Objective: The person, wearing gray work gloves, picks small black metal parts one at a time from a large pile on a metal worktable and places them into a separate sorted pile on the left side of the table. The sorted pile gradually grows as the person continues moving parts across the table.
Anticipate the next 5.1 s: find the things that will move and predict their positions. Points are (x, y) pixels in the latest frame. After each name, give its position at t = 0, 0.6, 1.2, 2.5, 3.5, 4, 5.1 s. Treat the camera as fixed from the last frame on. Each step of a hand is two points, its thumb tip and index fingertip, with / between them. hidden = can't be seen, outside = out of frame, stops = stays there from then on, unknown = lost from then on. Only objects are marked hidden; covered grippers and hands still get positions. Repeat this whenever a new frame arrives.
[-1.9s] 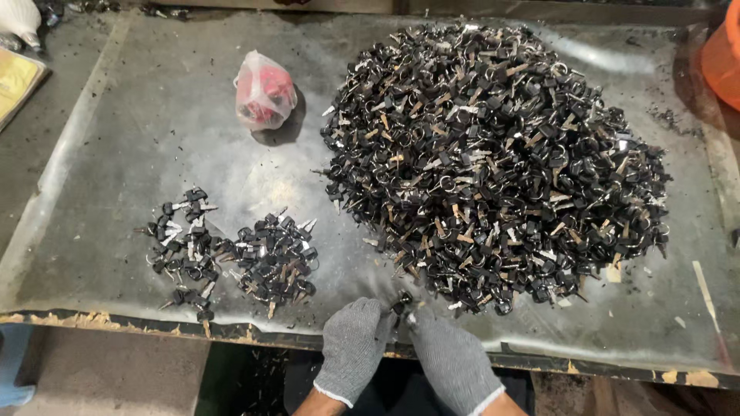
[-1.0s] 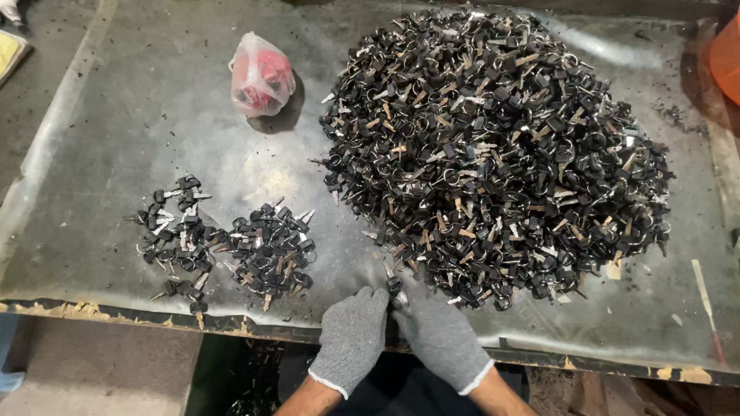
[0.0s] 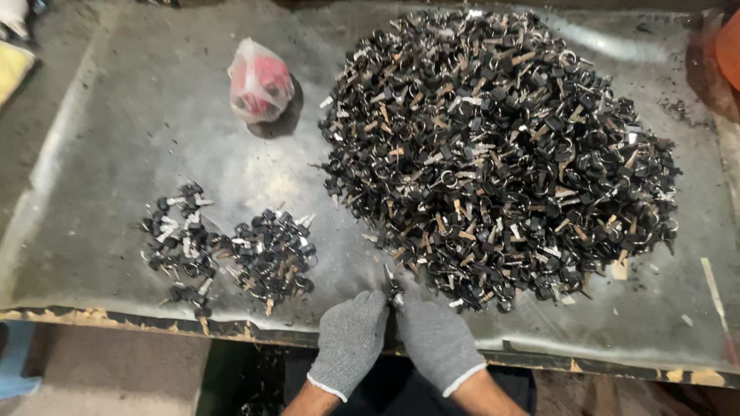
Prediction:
small metal trimming knife: (398, 300) (406, 317) (399, 303) (403, 302) (407, 303) (412, 294) (413, 321)
black-headed keys on a ring: (393, 288) (310, 273) stops
black-headed keys on a ring: hidden (380, 265) (391, 297) (399, 292) (393, 288) (397, 287) (397, 303)
left hand: (380, 311)/(379, 301) (388, 276)/(386, 267) (383, 313)/(381, 304) (389, 309)/(389, 300) (388, 312)/(385, 290) (384, 313)/(383, 292) (387, 314)/(382, 307)
right hand: (403, 314)/(407, 279) (410, 332)/(404, 291) (396, 319)/(403, 277) (414, 309)/(417, 289) (405, 316)/(404, 275) (406, 311)/(410, 292) (416, 342)/(412, 281)

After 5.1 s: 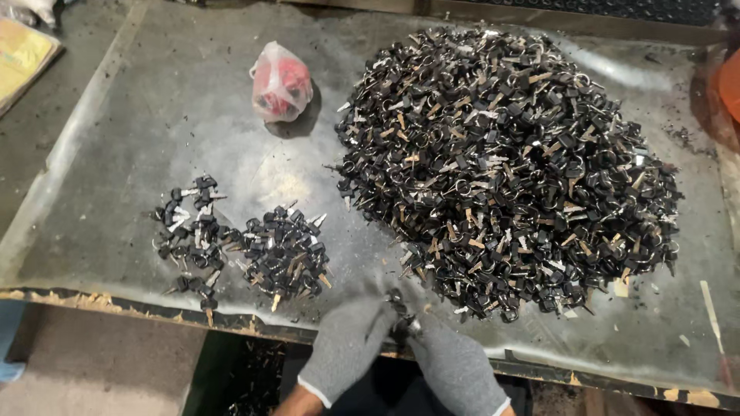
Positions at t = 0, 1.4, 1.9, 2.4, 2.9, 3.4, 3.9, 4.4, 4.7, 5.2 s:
small metal trimming knife: (414, 327) (407, 304) (414, 298) (408, 322) (417, 315) (420, 323) (411, 328) (416, 323) (419, 319) (412, 314)
black-headed keys on a ring: (399, 309) (400, 295) (397, 296) (406, 310) (347, 281) (323, 257) stops
black-headed keys on a ring: hidden hidden hidden hidden hidden (398, 284) (396, 289) (431, 315) (408, 292) (411, 291)
left hand: (390, 318)/(384, 311) (389, 314)/(391, 298) (388, 315)/(387, 294) (393, 330)/(388, 325) (370, 298)/(364, 301) (391, 298)/(396, 279) (387, 316)/(402, 285) (417, 318)/(420, 306) (396, 314)/(383, 275) (393, 313)/(395, 294)
right hand: (415, 349)/(415, 287) (408, 326)/(410, 288) (402, 310)/(406, 293) (421, 336)/(430, 301) (408, 324)/(418, 294) (424, 343)/(435, 306) (418, 349)/(419, 317) (429, 362)/(433, 355) (417, 336)/(428, 311) (427, 331)/(420, 291)

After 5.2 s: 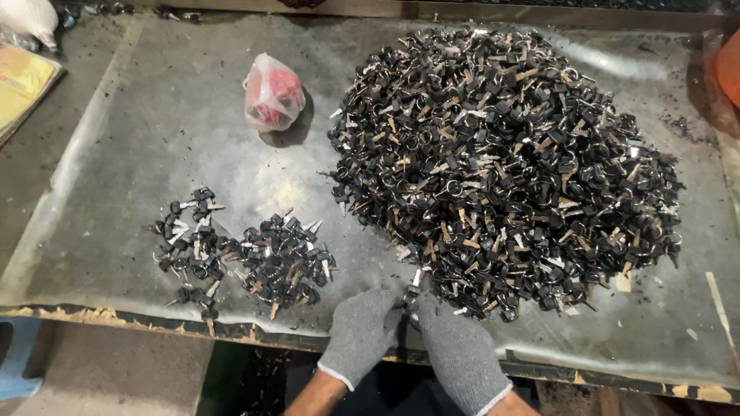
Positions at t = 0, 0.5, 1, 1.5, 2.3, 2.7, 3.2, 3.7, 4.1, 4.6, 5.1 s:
small metal trimming knife: (414, 317) (420, 315) (417, 306) (411, 319) (419, 311) (420, 303) (411, 317) (419, 318) (431, 332) (418, 321) (408, 313)
black-headed keys on a ring: (412, 294) (410, 301) (411, 296) (401, 298) (330, 257) stops
black-headed keys on a ring: hidden hidden hidden hidden (402, 297) (402, 295) (410, 300) (411, 308) (414, 324) (411, 303) (410, 300)
left hand: (394, 317)/(395, 297) (391, 316)/(387, 312) (388, 322)/(395, 292) (393, 318)/(396, 308) (389, 315)/(388, 286) (391, 321)/(388, 283) (397, 328)/(390, 328) (396, 328)/(392, 324) (396, 329)/(402, 320) (400, 314)/(395, 304) (392, 317)/(394, 307)
right hand: (430, 334)/(421, 294) (412, 329)/(422, 319) (411, 323)/(420, 313) (415, 320)/(414, 271) (427, 331)/(434, 314) (411, 317)/(419, 288) (424, 326)/(431, 312) (429, 332)/(430, 286) (428, 349)/(436, 303) (410, 332)/(423, 317) (424, 319)/(435, 313)

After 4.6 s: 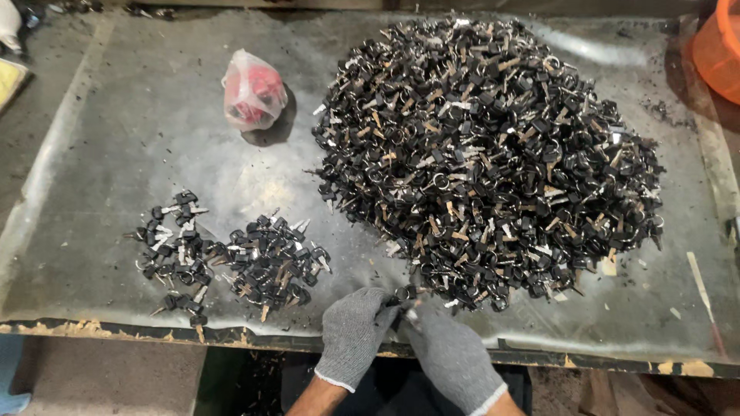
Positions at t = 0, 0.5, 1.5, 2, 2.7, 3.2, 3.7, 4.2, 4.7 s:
black-headed keys on a ring: (404, 297) (402, 294) (393, 284) (400, 300) (395, 296) (311, 237) stops
black-headed keys on a ring: hidden hidden hidden hidden hidden (398, 250) (418, 300) (406, 286) (407, 283)
left hand: (394, 309)/(388, 299) (386, 312)/(388, 302) (385, 318)/(394, 293) (387, 322)/(384, 307) (381, 312)/(377, 309) (392, 260)/(389, 241) (414, 305)/(417, 292) (389, 310)/(392, 296) (387, 309)/(392, 291)
right hand: (404, 326)/(416, 310) (418, 312)/(428, 306) (413, 315)/(419, 281) (413, 332)/(416, 313) (413, 317)/(413, 294) (419, 327)/(412, 298) (413, 346)/(418, 338) (401, 320)/(409, 303) (419, 309)/(423, 298)

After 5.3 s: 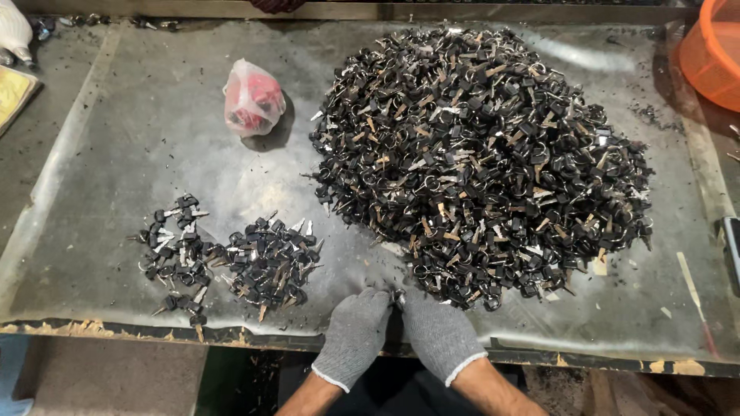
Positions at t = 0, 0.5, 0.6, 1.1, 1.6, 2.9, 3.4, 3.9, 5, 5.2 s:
small metal trimming knife: (401, 299) (401, 308) (398, 315) (411, 300) (402, 319) (400, 309) (405, 304) (402, 310) (397, 317) (402, 311)
left hand: (383, 309)/(387, 297) (378, 314)/(380, 284) (378, 318)/(385, 292) (384, 317)/(381, 295) (380, 321)/(388, 300) (380, 311)/(384, 299) (379, 314)/(383, 304) (382, 317)/(387, 305) (383, 326)/(378, 319) (384, 324)/(381, 322)
right hand: (413, 312)/(414, 296) (421, 323)/(414, 292) (417, 328)/(416, 310) (406, 316)/(418, 299) (416, 335)/(415, 310) (397, 328)/(402, 285) (401, 324)/(410, 305) (418, 317)/(425, 304) (397, 332)/(406, 323) (415, 323)/(425, 286)

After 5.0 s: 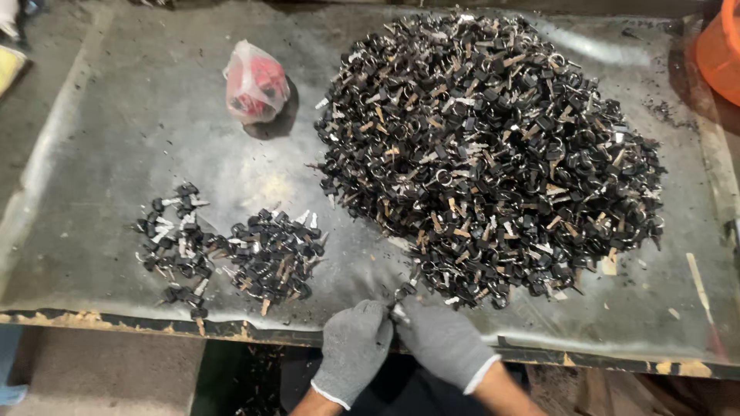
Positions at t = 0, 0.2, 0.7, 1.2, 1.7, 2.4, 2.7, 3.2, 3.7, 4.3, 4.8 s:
small metal trimming knife: (400, 312) (406, 306) (410, 307) (421, 310) (417, 336) (420, 316) (407, 308) (400, 305) (403, 299) (404, 305) (403, 298)
small heap of black-headed keys: (272, 255) (272, 255) (265, 254) (211, 237) stops
black-headed keys on a ring: hidden hidden hidden (411, 249) (402, 329) (403, 296) (398, 295) (400, 293) (400, 285) (403, 292) (403, 283)
left hand: (386, 321)/(382, 314) (388, 320)/(384, 318) (342, 258)/(333, 233) (404, 254)/(408, 241) (404, 342)/(404, 330) (398, 309)/(380, 282) (387, 311)/(387, 301) (385, 312)/(387, 299) (386, 309)/(389, 295) (385, 315)/(388, 303) (382, 315)/(386, 286)
right hand: (400, 328)/(409, 318) (419, 318)/(429, 281) (408, 322)/(417, 290) (413, 324)/(427, 290) (400, 363)/(400, 334) (415, 333)/(428, 296) (401, 320)/(411, 307) (413, 318)/(416, 309) (405, 309)/(415, 302) (416, 316)/(426, 310) (405, 318)/(416, 303)

